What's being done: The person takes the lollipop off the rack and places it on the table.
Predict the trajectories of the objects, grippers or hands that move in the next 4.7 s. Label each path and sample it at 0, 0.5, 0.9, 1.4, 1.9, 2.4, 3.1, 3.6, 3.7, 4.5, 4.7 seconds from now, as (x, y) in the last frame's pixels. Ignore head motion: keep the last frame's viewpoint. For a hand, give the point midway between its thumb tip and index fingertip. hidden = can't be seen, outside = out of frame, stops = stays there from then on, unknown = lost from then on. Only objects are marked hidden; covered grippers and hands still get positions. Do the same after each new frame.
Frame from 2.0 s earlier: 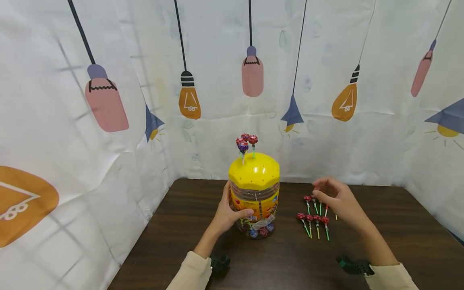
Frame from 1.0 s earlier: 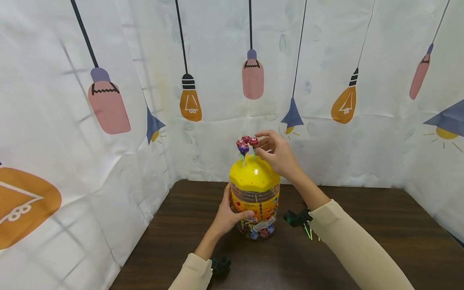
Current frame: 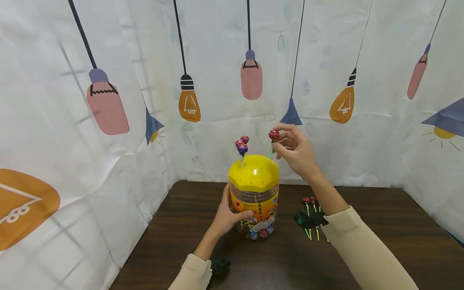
red lollipop with green stick: (273, 138) (305, 157) (323, 174) (330, 192) (334, 206) (333, 216) (334, 222) stops
right hand: (268, 137) (299, 157) (318, 174) (325, 193) (328, 206) (328, 216) (327, 222) (328, 225) (328, 225) (326, 207) (316, 198)

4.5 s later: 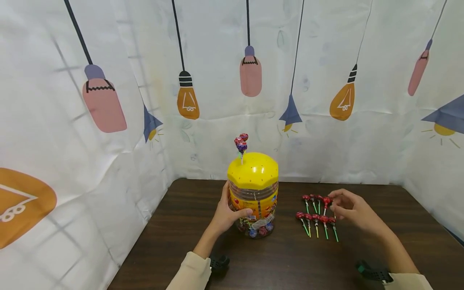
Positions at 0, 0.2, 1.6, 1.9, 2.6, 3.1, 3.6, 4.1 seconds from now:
purple lollipop with white stick: (242, 150) (242, 150) (241, 149) (242, 148) (257, 144) (279, 152) (303, 164) (326, 185)
right hand: (325, 205) (316, 196) (234, 148) (235, 146) (251, 143) (274, 152) (297, 164) (321, 185)

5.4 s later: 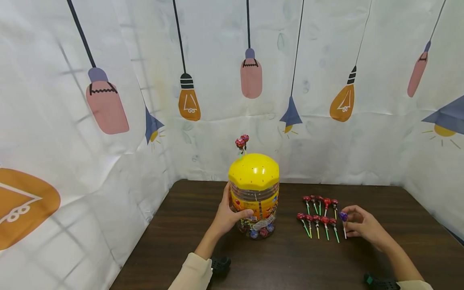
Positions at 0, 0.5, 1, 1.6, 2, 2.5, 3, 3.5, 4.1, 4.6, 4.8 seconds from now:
dark pink lollipop with yellow stick: (245, 141) (245, 141) (245, 141) (245, 141) (245, 141) (245, 141) (245, 141) (245, 141) (246, 137) (258, 134) (266, 136)
right hand: (339, 220) (336, 221) (336, 223) (337, 224) (336, 211) (308, 173) (259, 145) (240, 140) (238, 136) (250, 133) (259, 135)

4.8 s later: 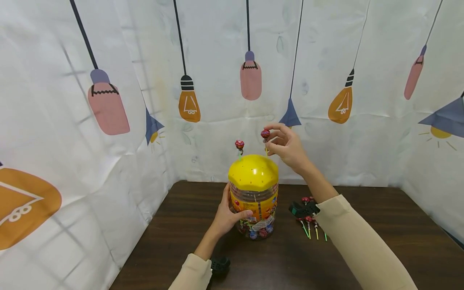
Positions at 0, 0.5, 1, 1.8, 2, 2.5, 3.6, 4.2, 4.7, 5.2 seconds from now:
dark pink lollipop with yellow stick: (265, 137) (284, 144) (299, 153) (336, 176) (342, 183) (348, 194) (346, 207) (344, 209) stops
right hand: (258, 136) (277, 145) (293, 154) (330, 176) (336, 183) (343, 195) (341, 208) (341, 209) (327, 179) (276, 157)

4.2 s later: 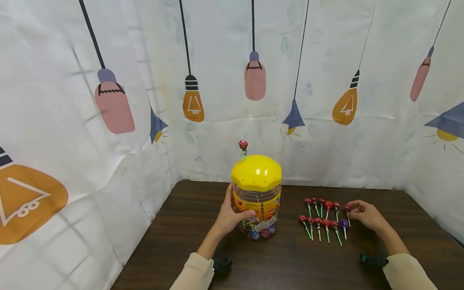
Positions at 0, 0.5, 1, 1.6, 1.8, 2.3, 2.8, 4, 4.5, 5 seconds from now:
red lollipop with green stick: (244, 147) (244, 147) (244, 147) (244, 147) (243, 147) (244, 142) (253, 139) (296, 155) (322, 176) (343, 196)
right hand: (344, 211) (331, 181) (280, 158) (241, 144) (236, 146) (236, 142) (244, 137) (289, 154) (316, 175) (336, 196)

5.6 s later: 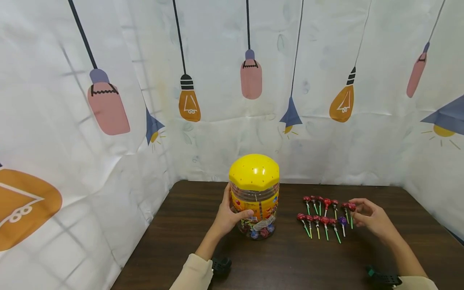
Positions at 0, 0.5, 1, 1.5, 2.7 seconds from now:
red lollipop with green stick: (352, 210) (354, 216) (355, 217) (354, 219) (352, 220)
right hand: (347, 210) (349, 217) (350, 218) (349, 220) (346, 208)

